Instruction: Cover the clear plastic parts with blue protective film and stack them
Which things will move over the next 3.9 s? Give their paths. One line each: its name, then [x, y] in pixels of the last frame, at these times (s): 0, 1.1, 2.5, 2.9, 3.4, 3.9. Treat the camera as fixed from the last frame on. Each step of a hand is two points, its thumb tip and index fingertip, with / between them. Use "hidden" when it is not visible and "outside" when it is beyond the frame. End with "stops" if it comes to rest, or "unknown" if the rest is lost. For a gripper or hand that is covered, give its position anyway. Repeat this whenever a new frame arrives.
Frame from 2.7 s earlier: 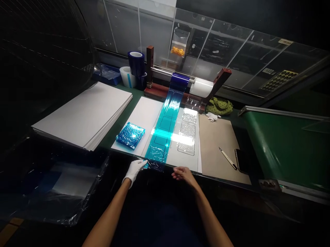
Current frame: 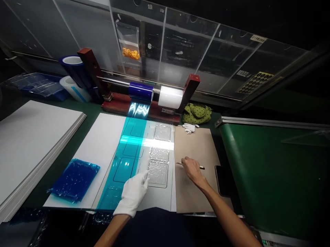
craft knife: [190, 165] [175, 188] [173, 192] [179, 150] [162, 135] [177, 137]
clear plastic panel: [157, 174] [158, 174] [124, 170] stops
left hand: [148, 179]/[148, 172] [152, 177]/[152, 175] [123, 150]/[121, 146] [149, 152]/[151, 146] [147, 149]/[151, 140] [149, 150]/[152, 143]
right hand: [184, 165]/[182, 167] [172, 188]/[175, 189] [170, 188]/[172, 189] [174, 147]/[172, 149] [159, 136]/[160, 140] [173, 139]/[172, 142]

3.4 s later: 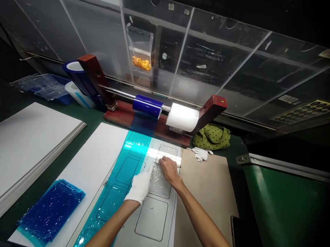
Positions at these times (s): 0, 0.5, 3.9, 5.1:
craft knife: [166, 163] [185, 170] [164, 220] [105, 234]
right hand: [163, 162]/[162, 167] [179, 169]/[178, 173] [161, 223]/[161, 215] [92, 231]/[94, 230]

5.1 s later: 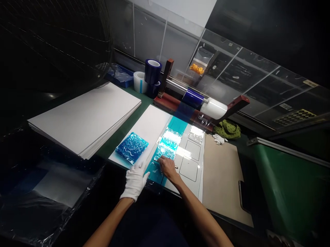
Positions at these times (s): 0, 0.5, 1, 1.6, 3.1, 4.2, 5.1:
craft knife: [167, 165] [184, 175] [189, 185] [187, 185] [175, 138] [196, 149] [190, 165]
left hand: [147, 171]/[144, 164] [145, 178]/[143, 184] [142, 174]/[141, 173] [122, 144]/[122, 144] [161, 147]/[160, 142] [161, 148]/[160, 143] [159, 164]/[163, 151]
right hand: [160, 161]/[157, 163] [179, 170]/[177, 174] [187, 183]/[183, 182] [186, 183]/[182, 182] [169, 140]/[165, 143] [189, 151]/[186, 154] [180, 160]/[179, 164]

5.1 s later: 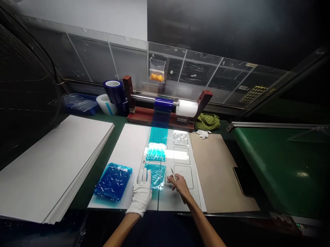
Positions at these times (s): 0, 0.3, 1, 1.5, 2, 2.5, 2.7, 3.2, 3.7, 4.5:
craft knife: [176, 181] [171, 198] [168, 207] [172, 205] [184, 191] [208, 173] [210, 169] [212, 173] [214, 177] [214, 177]
clear plastic panel: [155, 177] [156, 191] [115, 181] [116, 180] [112, 177] stops
clear film strip on roll: [180, 137] [180, 137] [180, 137] [180, 137] [180, 137] [181, 137] [179, 136] [181, 137] [185, 139] [187, 168]
left hand: [149, 188]/[150, 171] [151, 208]/[142, 184] [102, 179]/[104, 175] [104, 176]/[104, 173] [140, 171]/[140, 166] [176, 132]/[175, 133] [175, 130]/[175, 133] [182, 140]/[180, 143] [187, 144]/[183, 149] [183, 218]/[180, 223]
right hand: [168, 176]/[170, 179] [160, 191]/[163, 190] [158, 198]/[159, 194] [165, 196]/[164, 192] [183, 183]/[178, 180] [210, 172]/[208, 173] [213, 165]/[211, 166] [202, 145]/[197, 148] [199, 149]/[195, 155] [204, 224]/[199, 231]

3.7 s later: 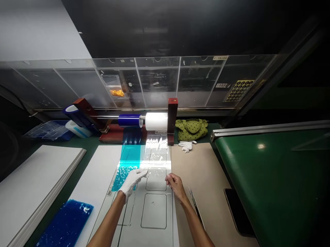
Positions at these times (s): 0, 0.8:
clear film strip on roll: [157, 160] [153, 208]
left hand: [149, 171]/[147, 177] outside
right hand: [168, 174]/[166, 182] outside

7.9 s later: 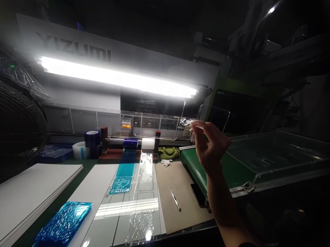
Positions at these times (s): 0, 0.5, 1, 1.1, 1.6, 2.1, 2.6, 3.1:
pair of clear plastic panels on sprue: [189, 125] [188, 127] [162, 178] [158, 188] [147, 201] [137, 212] [133, 210] [120, 224]
right hand: [193, 128]/[189, 126] [193, 131]/[190, 129] [169, 180]/[163, 181] [166, 188]/[159, 191] [156, 200]/[148, 204] [170, 233]/[152, 179] [164, 215]/[143, 178] outside/[140, 188]

